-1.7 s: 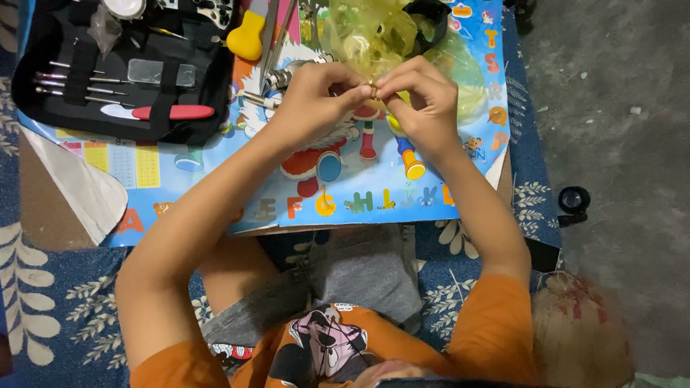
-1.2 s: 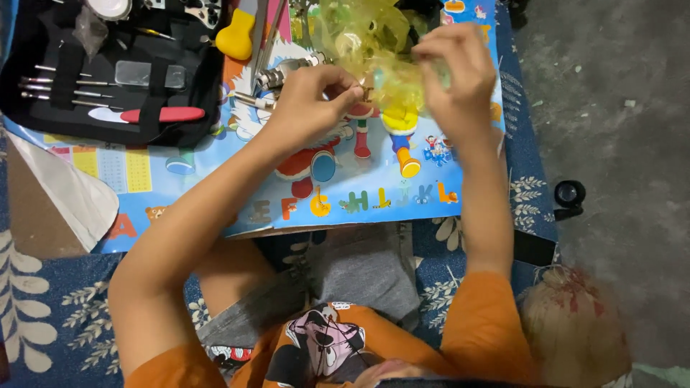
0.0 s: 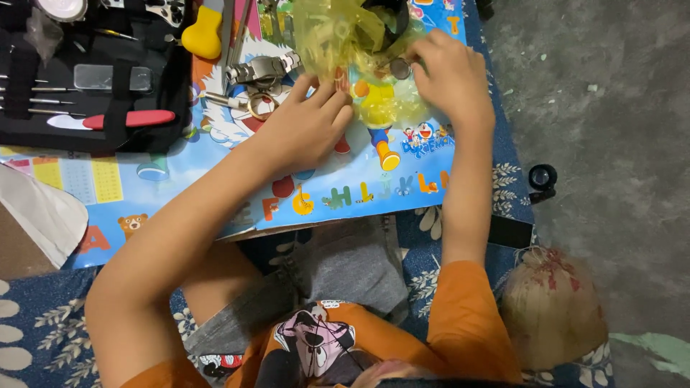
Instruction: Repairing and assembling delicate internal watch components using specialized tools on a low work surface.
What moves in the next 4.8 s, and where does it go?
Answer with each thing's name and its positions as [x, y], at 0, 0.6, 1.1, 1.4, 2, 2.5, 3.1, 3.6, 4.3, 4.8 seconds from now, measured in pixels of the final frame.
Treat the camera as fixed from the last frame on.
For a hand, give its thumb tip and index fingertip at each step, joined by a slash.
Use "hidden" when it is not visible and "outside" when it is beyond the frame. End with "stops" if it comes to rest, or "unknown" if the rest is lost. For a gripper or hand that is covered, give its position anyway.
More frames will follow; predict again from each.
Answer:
yellow plastic bag of parts: [361, 56] [363, 61] [362, 61] [361, 59] [358, 54] [359, 56] [359, 56] [350, 51] [347, 42] [347, 42]
left hand: [342, 135]/[338, 110] [346, 136]/[344, 109] [344, 133]/[343, 109] [349, 139]/[343, 109] [339, 132]/[343, 109] [339, 138]/[342, 109] [347, 137]/[343, 109] [333, 123]/[340, 102] [328, 101]/[326, 93] [331, 97]/[329, 93]
right hand: [419, 63]/[416, 56] [399, 67]/[403, 63] [404, 67]/[406, 60] [403, 64]/[409, 58] [400, 66]/[403, 60] [408, 59]/[412, 65] [404, 62]/[409, 64] [394, 54]/[394, 46] [333, 102]/[329, 106] [343, 90]/[338, 91]

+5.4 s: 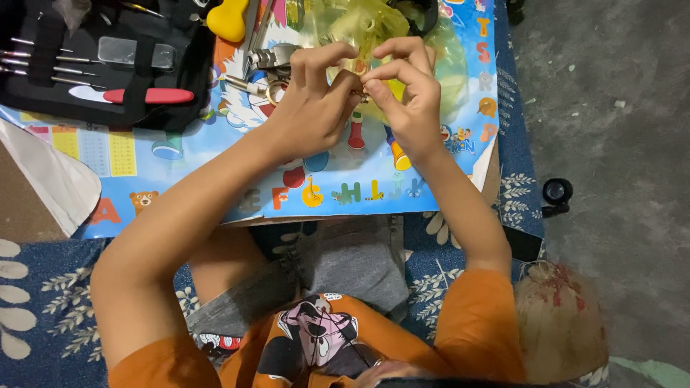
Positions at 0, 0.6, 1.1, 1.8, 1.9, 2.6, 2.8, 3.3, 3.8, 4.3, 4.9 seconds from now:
right hand: [366, 84]/[363, 87] [363, 84]/[363, 87] [365, 80]/[365, 82] [366, 79]/[367, 81] [366, 80]/[367, 81] [366, 81]/[365, 82] [366, 79]/[366, 82] [372, 73]/[371, 74] [407, 60]/[406, 50] [387, 91]/[388, 69] [383, 77]/[377, 78]

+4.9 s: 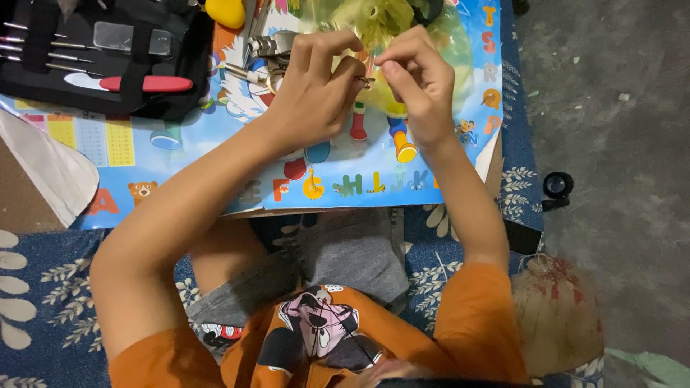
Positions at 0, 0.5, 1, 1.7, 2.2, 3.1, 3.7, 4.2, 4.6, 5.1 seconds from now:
small gold watch movement: [365, 80] [366, 77] [361, 74] [362, 73] [361, 73] [355, 67] [354, 71] [355, 68] [355, 76] [356, 78]
left hand: [364, 78]/[358, 71] [363, 74]/[357, 67] [359, 73]/[355, 65] [358, 74]/[355, 64] [360, 74]/[355, 63] [349, 63]/[346, 59] [347, 64]/[343, 65] [342, 70]/[345, 67] [341, 76]/[345, 77] [341, 78]/[346, 77]
right hand: [388, 67]/[382, 67] [376, 67]/[378, 58] [370, 71]/[366, 69] [372, 67]/[369, 67] [368, 69]/[367, 67] [358, 72]/[356, 57] [351, 81]/[352, 62] [354, 78]/[354, 56] [355, 84]/[353, 64] [355, 85]/[354, 65]

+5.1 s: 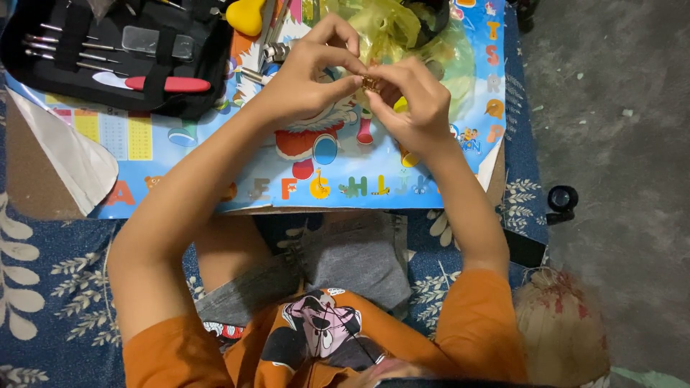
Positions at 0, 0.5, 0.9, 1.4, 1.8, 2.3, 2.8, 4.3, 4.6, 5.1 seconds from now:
small gold watch movement: [371, 83] [369, 87] [370, 79] [255, 28] [231, 4] [230, 4] [229, 8] hidden [291, 73] [297, 83]
yellow plastic bag of parts: [401, 39] [401, 39] [401, 39] [401, 39] [414, 33] [408, 25] [408, 18] [395, 45] stops
small watchmaker's hammer: [256, 75] [256, 75] [256, 75] hidden hidden hidden hidden [248, 151] [318, 63] [313, 68]
silver metal-band watch: [277, 51] [277, 51] [277, 51] [277, 51] [277, 51] outside hidden [317, 20] stops
gold ring-shaped watch case: [289, 82] [289, 82] [289, 82] [289, 82] [289, 82] [289, 82] [302, 33] [330, 51] stops
left hand: [357, 82]/[361, 81] [355, 83]/[362, 81] [363, 80]/[360, 76] [252, 43]/[246, 33] [228, 17]/[229, 4] [228, 15]/[229, 11] [230, 17]/[230, 12] [213, 21]/[214, 10] [287, 79]/[282, 70] [292, 88]/[290, 80]
right hand: [370, 89]/[370, 70] [370, 92]/[370, 76] [368, 85]/[369, 64] [315, 106]/[304, 88] [341, 43]/[339, 15] [305, 37]/[300, 29] [313, 44]/[311, 40] [264, 150]/[259, 150] [342, 83]/[339, 79] [340, 80]/[338, 82]

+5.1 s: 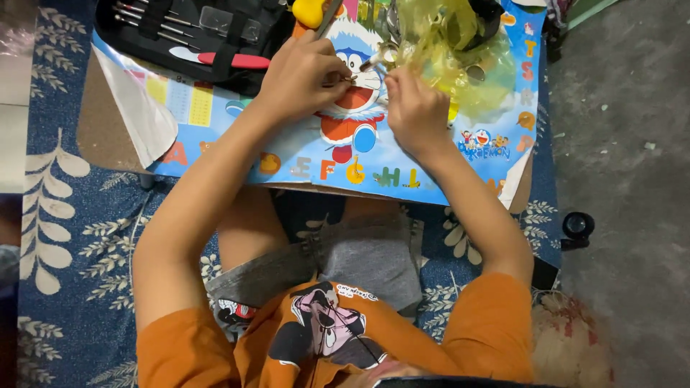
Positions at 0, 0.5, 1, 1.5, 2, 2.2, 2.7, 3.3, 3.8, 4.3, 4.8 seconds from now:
small gold watch movement: [350, 79] [351, 79] [350, 79] [362, 75] [358, 64] [354, 62] [354, 64] [351, 55] [356, 71] [356, 71] [354, 63]
small watchmaker's hammer: [372, 65] [360, 75] [358, 76] [382, 66] [380, 75] [379, 76] [377, 77] [360, 98] [352, 86] [352, 86] [335, 109]
left hand: [344, 83]/[344, 75] [344, 83]/[343, 76] [343, 82]/[342, 75] [358, 80]/[356, 74] [358, 77]/[349, 70] [357, 75]/[344, 72] [355, 76]/[333, 53] [347, 63]/[342, 47] [351, 73]/[356, 63] [351, 74]/[359, 58] [351, 66]/[357, 55]
right hand: [392, 81]/[391, 82] [384, 83]/[383, 84] [382, 85]/[380, 83] [398, 78]/[398, 82] [393, 85]/[395, 90] [392, 85]/[394, 90] [392, 86]/[393, 91] [380, 104]/[381, 98] [376, 94]/[377, 91] [382, 83]/[380, 85] [364, 104]/[365, 103]

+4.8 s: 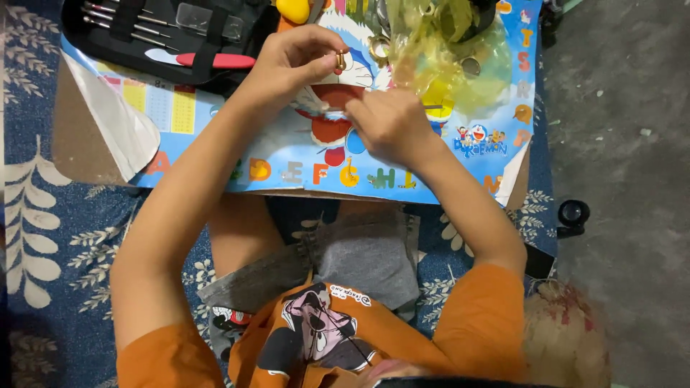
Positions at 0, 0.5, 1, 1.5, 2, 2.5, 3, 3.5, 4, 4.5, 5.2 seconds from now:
small gold watch movement: [340, 61] [323, 28] [323, 38] [327, 32] [327, 45] [328, 47] [336, 57] [339, 59] [339, 61] [340, 64] [307, 30]
yellow plastic bag of parts: [448, 52] [448, 52] [437, 43] [450, 48] [444, 38] [446, 62] [450, 40] [448, 43] [453, 48] [457, 49] [461, 43]
left hand: [336, 65]/[343, 53] [320, 38]/[320, 26] [319, 36]/[333, 30] [325, 42]/[333, 29] [326, 53]/[328, 44] [329, 57]/[330, 48] [339, 70]/[341, 60] [339, 73]/[342, 63] [338, 73]/[340, 63] [340, 75]/[342, 62] [313, 44]/[305, 14]
right hand: [353, 104]/[353, 104] [344, 115]/[350, 95] [445, 47]/[452, 64] [391, 122]/[406, 120] [431, 76]/[434, 83] [331, 153]/[338, 149] [398, 81]/[400, 62] [395, 92]/[409, 92] [424, 114]/[431, 120] [429, 112]/[438, 111] outside

